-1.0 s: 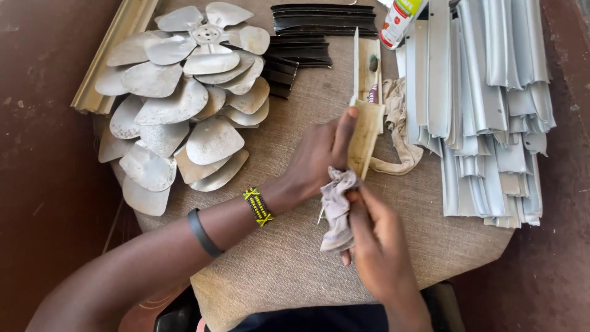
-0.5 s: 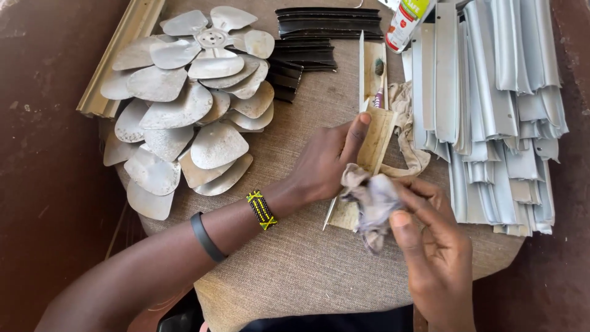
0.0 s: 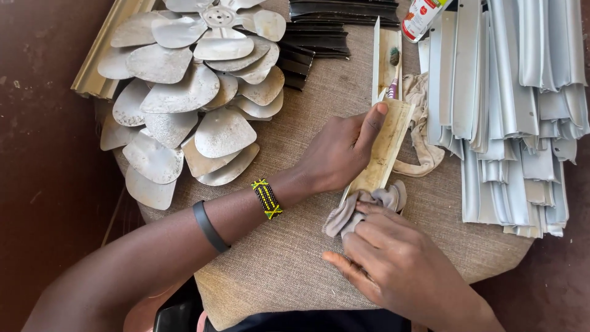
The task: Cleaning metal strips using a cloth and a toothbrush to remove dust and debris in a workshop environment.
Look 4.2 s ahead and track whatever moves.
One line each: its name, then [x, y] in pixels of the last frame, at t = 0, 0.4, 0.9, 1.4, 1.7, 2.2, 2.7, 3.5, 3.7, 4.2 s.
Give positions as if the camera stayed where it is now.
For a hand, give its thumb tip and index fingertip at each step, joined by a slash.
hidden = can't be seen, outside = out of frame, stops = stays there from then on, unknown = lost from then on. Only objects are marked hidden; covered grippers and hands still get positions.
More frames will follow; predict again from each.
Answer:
stained cream metal strip: [374, 164] [374, 170] [376, 178] [376, 177] [375, 178] [375, 179] [376, 170] [372, 179] [377, 175] [377, 178]
crumpled lilac-grey cloth: [362, 208] [356, 199] [370, 205] [379, 193] [356, 217] [379, 216] [387, 277] [390, 159] [375, 216] [376, 189]
left hand: [384, 109]/[359, 151] [392, 122]/[368, 159] [399, 129]/[366, 163] [401, 130]/[363, 168] [401, 129]/[363, 165] [398, 127]/[365, 161] [391, 112]/[362, 157] [392, 115]/[366, 161] [389, 114]/[359, 156] [392, 117]/[364, 162]
right hand: [322, 259]/[358, 265] [315, 249]/[345, 239] [313, 269]/[333, 245] [326, 245]/[344, 226] [304, 282]/[319, 271] [396, 225]/[386, 217] [375, 295]/[367, 281] [382, 162]/[387, 151] [365, 212]/[375, 201] [371, 186]/[377, 192]

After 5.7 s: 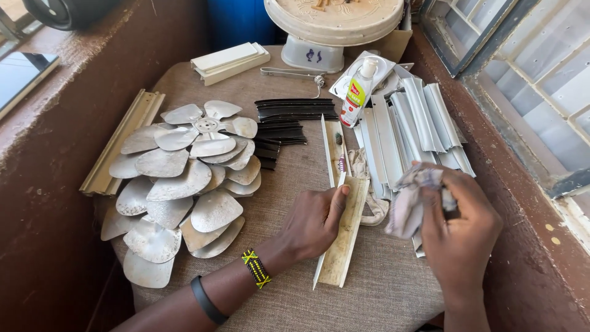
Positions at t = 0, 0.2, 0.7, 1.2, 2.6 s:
stained cream metal strip: [343, 231] [344, 234] [346, 233] [342, 233] [324, 246]
crumpled lilac-grey cloth: [413, 197] [371, 213] [385, 198] [373, 224] [361, 201]
left hand: [349, 191]/[329, 219] [354, 196]/[338, 225] [355, 198]/[336, 223] [354, 198]/[338, 222] [350, 202]/[359, 217]
right hand: [419, 188]/[417, 171] [369, 207]/[375, 186] [382, 192]/[394, 185] [373, 218]/[376, 197] [367, 202]/[367, 169]

